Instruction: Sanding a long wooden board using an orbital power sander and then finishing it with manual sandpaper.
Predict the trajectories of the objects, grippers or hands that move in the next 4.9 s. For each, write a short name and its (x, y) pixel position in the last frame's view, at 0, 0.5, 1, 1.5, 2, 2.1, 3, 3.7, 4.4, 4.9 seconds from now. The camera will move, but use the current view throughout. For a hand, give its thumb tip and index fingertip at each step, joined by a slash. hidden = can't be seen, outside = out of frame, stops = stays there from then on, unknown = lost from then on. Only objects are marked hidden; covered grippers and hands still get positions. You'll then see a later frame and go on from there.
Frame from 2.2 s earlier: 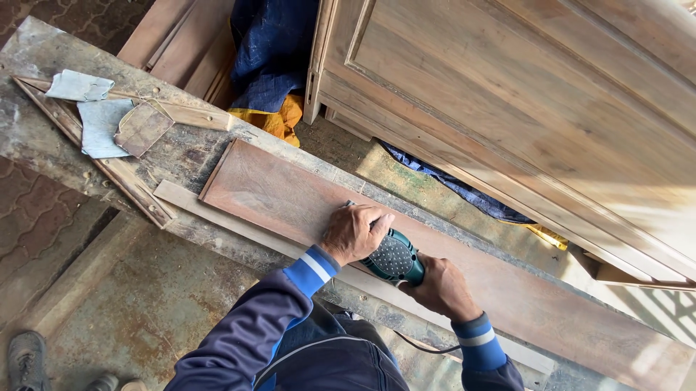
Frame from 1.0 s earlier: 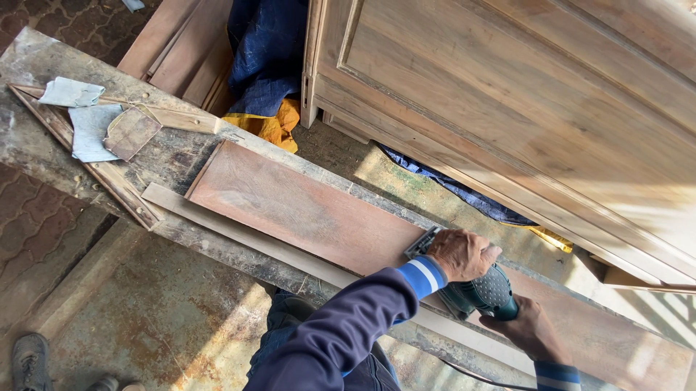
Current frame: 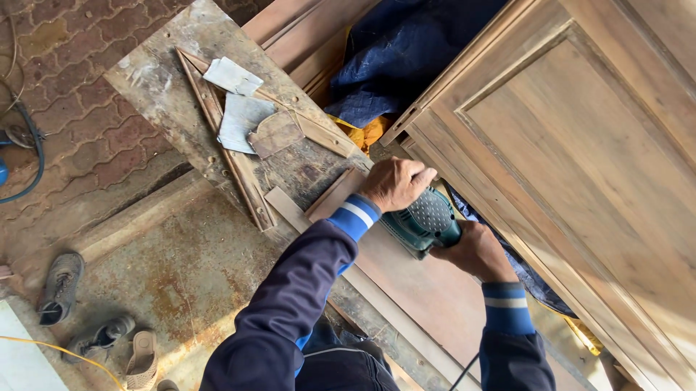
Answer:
teal orbital power sander: (421, 218) (366, 189) (363, 236) (433, 274) (528, 346) (543, 364) outside outside (430, 319) (475, 363)
left hand: (435, 169)/(416, 180) (373, 140)/(355, 154) (370, 195)/(352, 204) (448, 230)/(427, 240) (577, 316)/(553, 311) (595, 337)/(572, 331) outside (576, 382)/(557, 374) (441, 281)/(435, 284) (489, 324)/(473, 325)
right hand: (432, 251)/(445, 240) (379, 225)/(392, 209) (376, 269)/(388, 256) (428, 306)/(445, 291) (520, 377)/(527, 382) outside outside outside (428, 358)/(437, 346) outside

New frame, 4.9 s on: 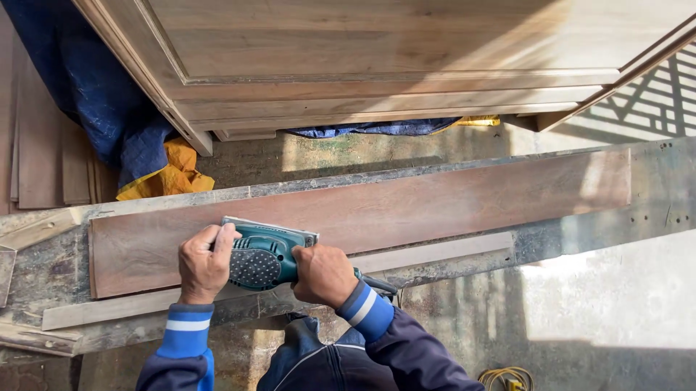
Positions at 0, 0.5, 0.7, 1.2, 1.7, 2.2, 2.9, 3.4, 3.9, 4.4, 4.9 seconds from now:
teal orbital power sander: (261, 258) (384, 220) (430, 208) (520, 190) (448, 161) (433, 167) (549, 179) (548, 193) (538, 188) (471, 156) (406, 154)
long reddish wooden board: (364, 216) (364, 216) (364, 216) (364, 216) (364, 216) (364, 216) (347, 218) stops
left hand: (228, 225)/(234, 235) (361, 178)/(355, 197) (414, 166)/(404, 189) (521, 146)/(506, 160) (425, 123)/(421, 148) (408, 125)/(401, 147) (438, 173)/(425, 170) (458, 169)/(442, 160) (553, 146)/(528, 163) (469, 119)/(450, 145) (392, 117)/(384, 139)
right hand: (302, 278)/(302, 266) (402, 242)/(410, 224) (451, 232)/(452, 218) (531, 217)/(538, 208) (472, 179)/(468, 164) (458, 188)/(459, 177) (572, 209)/(582, 209) (580, 220)/(588, 215) (554, 210)/(560, 198) (494, 174)/(495, 159) (434, 169)/(425, 152)

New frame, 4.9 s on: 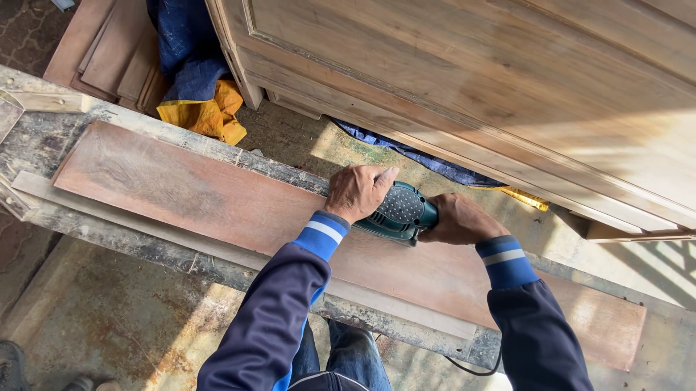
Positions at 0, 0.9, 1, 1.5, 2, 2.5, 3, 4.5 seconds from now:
teal orbital power sander: (398, 212) (503, 272) (494, 266) (432, 246) (423, 244) (413, 236) (367, 219) (316, 199)
left hand: (397, 169)/(383, 186) (520, 234)/(497, 241) (508, 226)/(485, 235) (433, 206)/(416, 217) (422, 203)/(411, 214) (407, 193)/(394, 208) (360, 170)/(349, 192) (305, 144)/(300, 163)
right hand: (420, 240)/(422, 218) (521, 304)/(533, 291) (512, 299)/(523, 288) (451, 276)/(465, 261) (442, 276)/(457, 260) (433, 269)/(449, 252) (392, 248)/(403, 234) (338, 231)/(348, 214)

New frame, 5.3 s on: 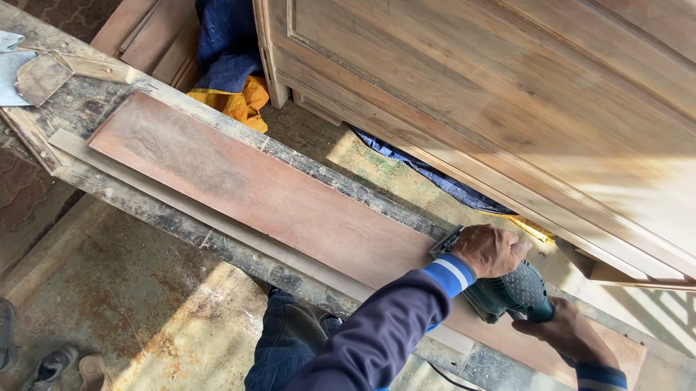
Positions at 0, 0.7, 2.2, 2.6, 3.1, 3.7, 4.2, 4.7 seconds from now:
teal orbital power sander: (507, 289) (443, 271) (502, 336) (523, 359) (450, 327) (354, 276) (399, 304) (505, 327)
left hand: (530, 244)/(511, 250) (455, 225)/(435, 240) (514, 294)/(493, 307) (539, 327)/(520, 329) (452, 292)/(440, 297) (341, 232)/(340, 244) (387, 257)/(374, 277) (381, 279)/(372, 245)
right hand: (517, 328)/(532, 322) (455, 307)/(469, 297) (508, 373)/(514, 351) outside/(540, 385) (461, 362)/(466, 337) (374, 309)/(384, 293) (409, 337)/(421, 317) (516, 382)/(526, 376)

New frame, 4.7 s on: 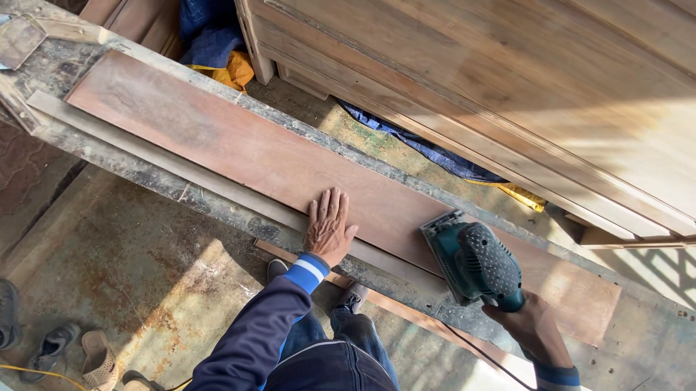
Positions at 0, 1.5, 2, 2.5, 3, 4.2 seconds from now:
teal orbital power sander: (476, 262) (591, 310) hidden hidden hidden hidden
brown worn sandpaper piece: (20, 41) (20, 41) (20, 41) (20, 41) (20, 41) (147, 180)
larger pale blue sandpaper sheet: outside outside outside outside outside (43, 87)
left hand: (355, 226)/(344, 193) (352, 232)/(341, 197) (309, 279)/(289, 247) (124, 332)/(110, 306) (19, 306)/(16, 289) (29, 107)/(37, 93)
right hand: (488, 310)/(499, 306) (573, 344)/(588, 356) unknown

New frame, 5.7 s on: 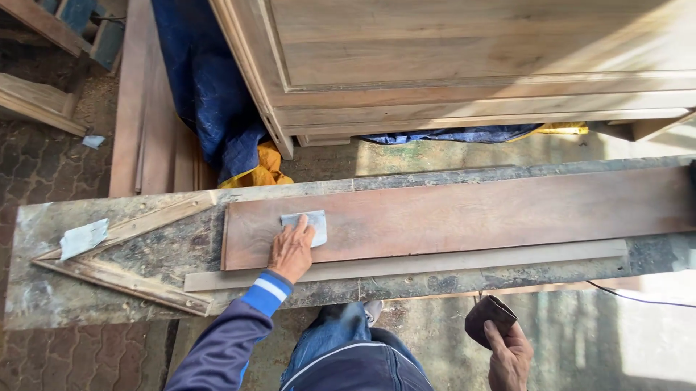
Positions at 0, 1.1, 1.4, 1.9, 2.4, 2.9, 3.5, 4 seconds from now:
brown worn sandpaper piece: (489, 320) (436, 235) (550, 208) (573, 165) (553, 170) (607, 203) (479, 206) (497, 222)
larger pale blue sandpaper sheet: (306, 228) (362, 209) (371, 211) (338, 219) (334, 221) (318, 220) (340, 216) (352, 214)
left hand: (304, 244)/(307, 232) (365, 232)/(382, 204) (373, 231)/(392, 202) (350, 232)/(357, 214) (349, 234)/(354, 218) (333, 233)/(339, 220) (353, 234)/(361, 213) (367, 235)/(374, 209)
right hand: (489, 324)/(492, 310) (454, 239)/(456, 217) (534, 213)/(552, 199) (561, 170)/(566, 159) (548, 178)/(561, 160) (589, 207)/(603, 195) (494, 217)/(495, 194) (524, 222)/(524, 200)

